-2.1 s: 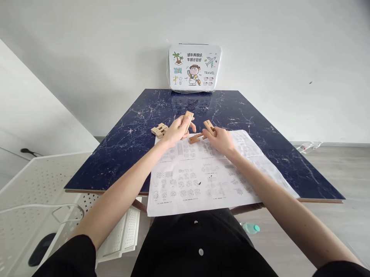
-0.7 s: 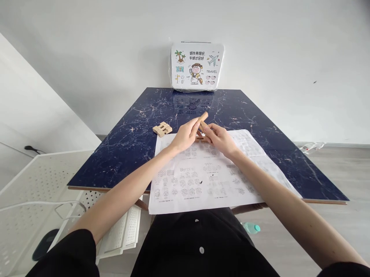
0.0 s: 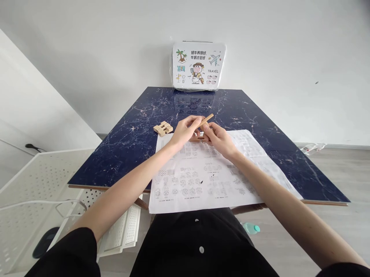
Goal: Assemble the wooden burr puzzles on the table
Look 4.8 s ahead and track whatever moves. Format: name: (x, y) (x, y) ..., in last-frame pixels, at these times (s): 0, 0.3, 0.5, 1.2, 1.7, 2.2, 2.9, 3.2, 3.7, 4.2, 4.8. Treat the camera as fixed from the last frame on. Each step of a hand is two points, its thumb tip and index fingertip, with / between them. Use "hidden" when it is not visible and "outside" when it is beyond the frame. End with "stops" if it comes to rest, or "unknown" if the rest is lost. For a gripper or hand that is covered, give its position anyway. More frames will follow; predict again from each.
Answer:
slotted brown wooden puzzle piece: (205, 121) (203, 119) (208, 123) (206, 123) (205, 122) (205, 126) (207, 125) (200, 121) (199, 121) (201, 125) (204, 130)
notched brown wooden puzzle piece: (204, 127) (204, 124) (204, 122) (203, 122) (202, 121) (199, 123) (200, 122) (196, 121) (196, 121) (198, 125) (201, 130)
flat brown wooden puzzle piece: (199, 139) (199, 139) (199, 139) (199, 139) (199, 139) (199, 139) (199, 139) (199, 139) (200, 134) (214, 118) (211, 124)
left hand: (203, 118)/(206, 121) (201, 116)/(204, 120) (206, 118)/(206, 126) (207, 119)/(206, 126) (205, 116)/(205, 123) (205, 120)/(203, 127) (206, 120)/(202, 128) (199, 116)/(198, 123) (199, 116)/(198, 122) (202, 121)/(201, 125) (206, 124)/(206, 131)
right hand: (203, 124)/(206, 134) (203, 126)/(207, 135) (204, 125)/(207, 133) (204, 125)/(206, 131) (204, 125)/(206, 130) (203, 128)/(205, 136) (201, 129)/(203, 135) (195, 141)/(199, 136) (200, 134)/(207, 139) (216, 116)/(213, 123) (215, 120)/(210, 127)

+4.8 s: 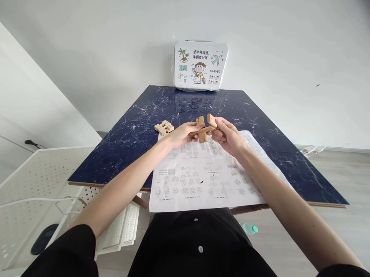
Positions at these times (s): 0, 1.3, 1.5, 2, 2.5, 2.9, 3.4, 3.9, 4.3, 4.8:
slotted brown wooden puzzle piece: (205, 130) (204, 129) (204, 129) (204, 130) (208, 129) (210, 128) (209, 127) (206, 123) (205, 120) (211, 125)
notched brown wooden puzzle piece: (202, 129) (201, 128) (201, 128) (202, 128) (205, 128) (207, 129) (206, 130) (206, 127) (206, 123) (214, 124)
flat brown wooden puzzle piece: (213, 123) (204, 127) (204, 127) (205, 128) (206, 127) (208, 128) (208, 129) (208, 125) (207, 121) (214, 124)
left hand: (207, 124)/(206, 130) (208, 123)/(209, 129) (209, 125)/(208, 130) (208, 123)/(206, 129) (211, 119)/(218, 127) (210, 123)/(212, 112) (214, 129)/(213, 117) (212, 124)/(210, 110) (209, 121)/(206, 119) (214, 134)/(206, 120)
right hand: (216, 120)/(211, 126) (210, 124)/(209, 127) (210, 123)/(208, 128) (209, 124)/(208, 131) (207, 124)/(204, 126) (207, 124)/(208, 132) (209, 125)/(210, 133) (212, 121)/(209, 125) (211, 122)/(208, 122) (217, 117)/(219, 127)

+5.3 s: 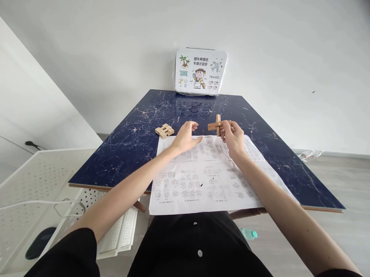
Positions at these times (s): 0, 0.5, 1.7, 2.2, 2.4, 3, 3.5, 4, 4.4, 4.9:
slotted brown wooden puzzle piece: (216, 126) (225, 124) (240, 127) stops
notched brown wooden puzzle piece: (219, 125) (227, 123) (239, 127) stops
flat brown wooden puzzle piece: (219, 125) (228, 122) (239, 125) stops
pale notched wooden bar: (161, 132) (161, 132) hidden (199, 143) (197, 142) (191, 140) (194, 140) (190, 138) (191, 126) (193, 126)
pale notched wooden bar: (165, 131) (165, 131) hidden (203, 143) (200, 145) (195, 140) (199, 140) stops
pale notched wooden bar: (168, 129) (168, 129) hidden hidden hidden (199, 139) (204, 139) (208, 133) (213, 127) (212, 127)
left hand: (202, 137)/(199, 127) (200, 138)/(198, 132) (178, 127)/(173, 127) (205, 146)/(205, 135) (206, 151)/(208, 136) (197, 150)/(195, 140) (197, 150)/(199, 137) (198, 147)/(196, 141) (196, 123)/(194, 130) (195, 126)/(193, 126)
right hand: (224, 120)/(222, 127) (234, 117)/(230, 122) (217, 131)/(220, 127) (203, 133)/(205, 137) (200, 138)/(202, 141) (196, 146)/(196, 138) (197, 146)/(198, 136) (206, 131)/(206, 132) (215, 123)/(214, 132) (214, 125)/(212, 129)

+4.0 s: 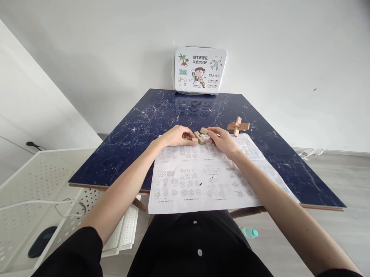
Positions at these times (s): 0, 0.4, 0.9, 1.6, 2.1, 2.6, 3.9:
pale notched wooden bar: (188, 137) (190, 126) (191, 125) (192, 124) (196, 128) (196, 134) hidden
pale notched wooden bar: (208, 132) (212, 126) (212, 126) (211, 126) (211, 126) (212, 127) (215, 124)
left hand: (197, 146)/(195, 140) (195, 122)/(194, 129) (195, 125)/(192, 126) (198, 122)/(194, 127) (202, 127)/(199, 128) (199, 134)/(192, 137) (204, 136)/(201, 125)
right hand: (205, 131)/(206, 131) (214, 122)/(213, 131) (213, 123)/(212, 128) (212, 123)/(215, 132) (211, 124)/(212, 131) (210, 125)/(213, 132) (215, 120)/(213, 127)

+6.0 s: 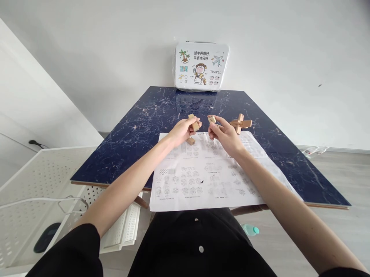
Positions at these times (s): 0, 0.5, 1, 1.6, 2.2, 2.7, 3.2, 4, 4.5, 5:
pale notched wooden bar: (194, 122) (195, 119) (196, 121) (195, 123) (200, 124) (202, 127) (205, 130) (207, 131) (192, 112) (191, 112)
pale notched wooden bar: (213, 121) (213, 123) (213, 123) (213, 124) (216, 121) (207, 125) (206, 125) (209, 126) (194, 112) (193, 112)
left hand: (199, 116)/(201, 124) (198, 110)/(204, 123) (202, 119)/(204, 125) (203, 120)/(203, 124) (206, 121)/(207, 123) (208, 132)/(210, 121) (212, 130)/(213, 121) (214, 141)/(215, 122) (202, 118)/(195, 108) (201, 116)/(193, 107)
right hand: (210, 123)/(208, 121) (211, 122)/(208, 123) (211, 122)/(208, 123) (211, 122)/(208, 123) (216, 119)/(211, 124) (208, 127)/(211, 126) (207, 125)/(212, 126) (211, 121)/(209, 127) (198, 139)/(197, 128) (192, 151)/(185, 140)

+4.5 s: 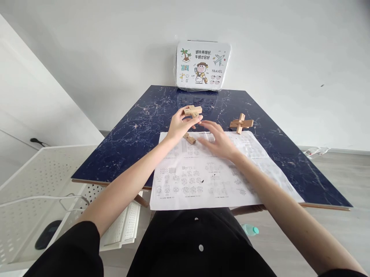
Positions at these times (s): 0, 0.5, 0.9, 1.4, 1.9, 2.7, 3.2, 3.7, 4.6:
pale notched wooden bar: (190, 138) (190, 139) (200, 135) (211, 125) (211, 126) (211, 125) (213, 126) (212, 128) (210, 123)
pale notched wooden bar: (193, 112) (191, 111) (191, 111) (193, 112) (195, 113) (196, 114) (196, 114) (196, 114) (200, 118)
pale notched wooden bar: (195, 112) (194, 111) (193, 111) (196, 112) (197, 112) (198, 113) (197, 113) (198, 113) (201, 116)
left hand: (203, 117)/(195, 107) (201, 115)/(194, 106) (201, 116)/(194, 107) (203, 117)/(195, 108) (204, 119)/(197, 108) (205, 120)/(198, 109) (205, 119)/(198, 109) (205, 120)/(198, 109) (209, 127)/(202, 113)
right hand: (199, 138)/(197, 127) (192, 150)/(186, 139) (200, 136)/(198, 132) (212, 121)/(209, 126) (211, 122)/(210, 126) (210, 123)/(210, 126) (213, 119)/(211, 127) (211, 122)/(213, 128) (211, 125)/(210, 121)

